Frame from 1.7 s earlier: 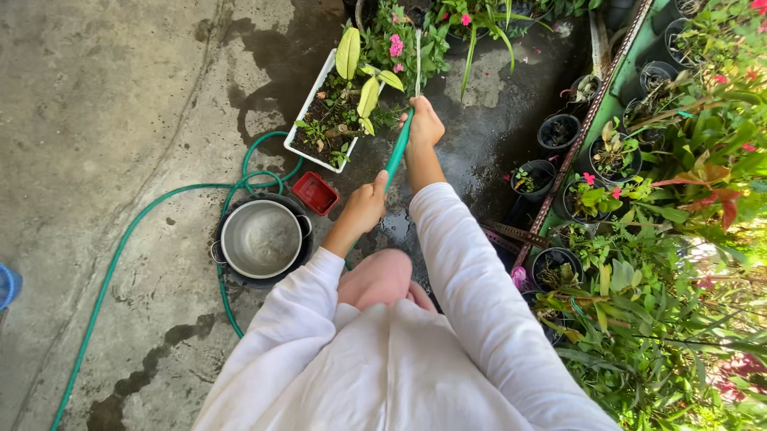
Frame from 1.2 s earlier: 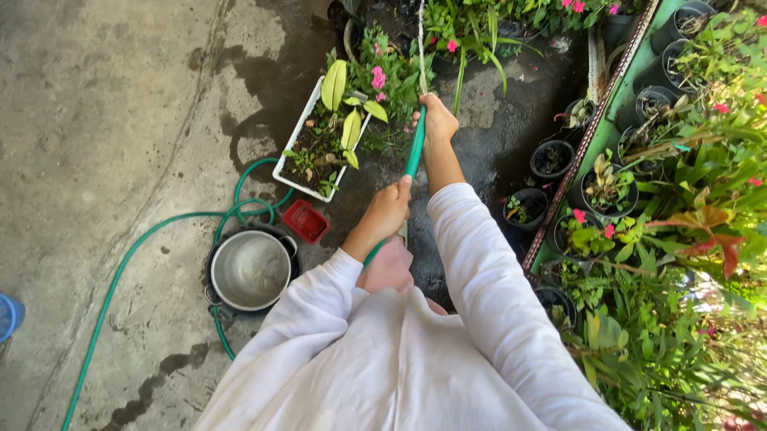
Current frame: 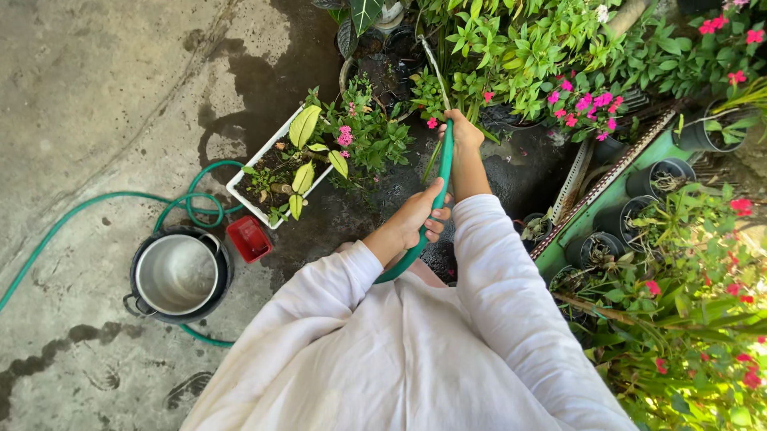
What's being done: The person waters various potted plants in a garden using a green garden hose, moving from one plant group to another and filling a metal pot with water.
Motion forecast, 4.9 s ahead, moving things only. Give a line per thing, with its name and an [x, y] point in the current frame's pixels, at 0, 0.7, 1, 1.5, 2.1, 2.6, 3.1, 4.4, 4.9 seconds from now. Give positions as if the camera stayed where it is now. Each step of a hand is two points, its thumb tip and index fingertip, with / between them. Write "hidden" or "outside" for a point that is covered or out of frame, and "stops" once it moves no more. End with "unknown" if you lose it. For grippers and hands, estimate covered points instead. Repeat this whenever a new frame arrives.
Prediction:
green garden hose: [446, 163] [432, 156] [432, 149] [431, 149] [409, 133] [403, 130] [402, 129] [442, 190] [447, 195]
left hand: [440, 178]/[446, 201] [424, 169]/[436, 190] [424, 166]/[436, 188] [421, 164]/[430, 188] [400, 148]/[412, 171] [395, 146]/[409, 167] [391, 144]/[405, 166] [429, 207]/[430, 230] [440, 214]/[440, 237]
right hand: [448, 111]/[448, 118] [429, 102]/[429, 108] [434, 94]/[433, 98] [436, 94]/[434, 98] [407, 78]/[405, 81] [399, 78]/[400, 86] [402, 75]/[402, 82] [464, 140]/[462, 147] [465, 146]/[462, 151]

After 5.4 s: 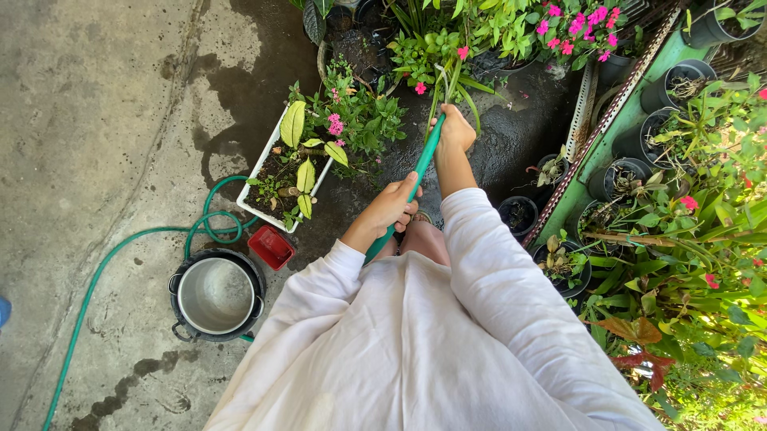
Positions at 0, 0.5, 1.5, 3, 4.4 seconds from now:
green garden hose: [427, 156] [409, 156] [393, 175] [431, 166] [424, 160]
left hand: [414, 172]/[418, 197] [394, 174]/[398, 199] [379, 189]/[380, 213] [419, 180]/[419, 201] [403, 175]/[403, 198]
right hand: [445, 104]/[443, 106] [432, 105]/[429, 107] [420, 132]/[419, 131] [452, 130]/[448, 131] [451, 119]/[446, 125]

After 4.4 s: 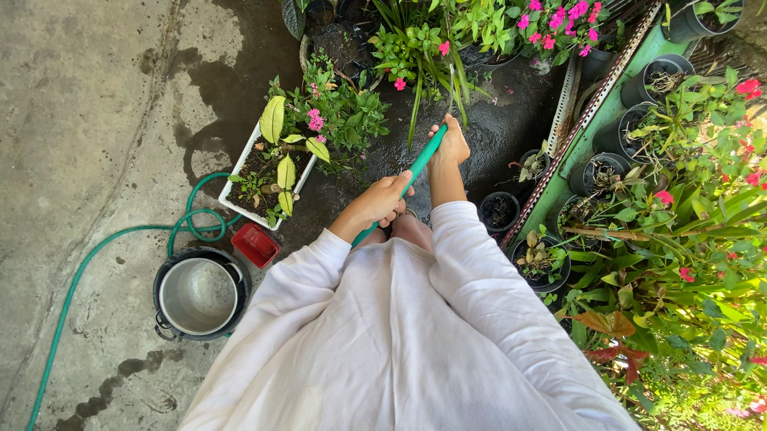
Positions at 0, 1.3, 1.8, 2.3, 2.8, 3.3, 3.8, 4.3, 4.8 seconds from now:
green garden hose: [425, 156] [447, 157] [448, 160] [449, 156] [446, 156] [443, 154] [432, 148] stops
left hand: [407, 172]/[408, 194] [431, 174]/[429, 198] [434, 176]/[431, 200] [438, 171]/[436, 196] [436, 172]/[434, 196] [433, 170]/[432, 195] [423, 167]/[423, 191] stops
right hand: [449, 115]/[445, 121] [472, 113]/[468, 117] [470, 116]/[466, 121] [472, 109]/[469, 110] [468, 108]/[464, 108] [461, 107]/[457, 107] [447, 97]/[444, 101] stops

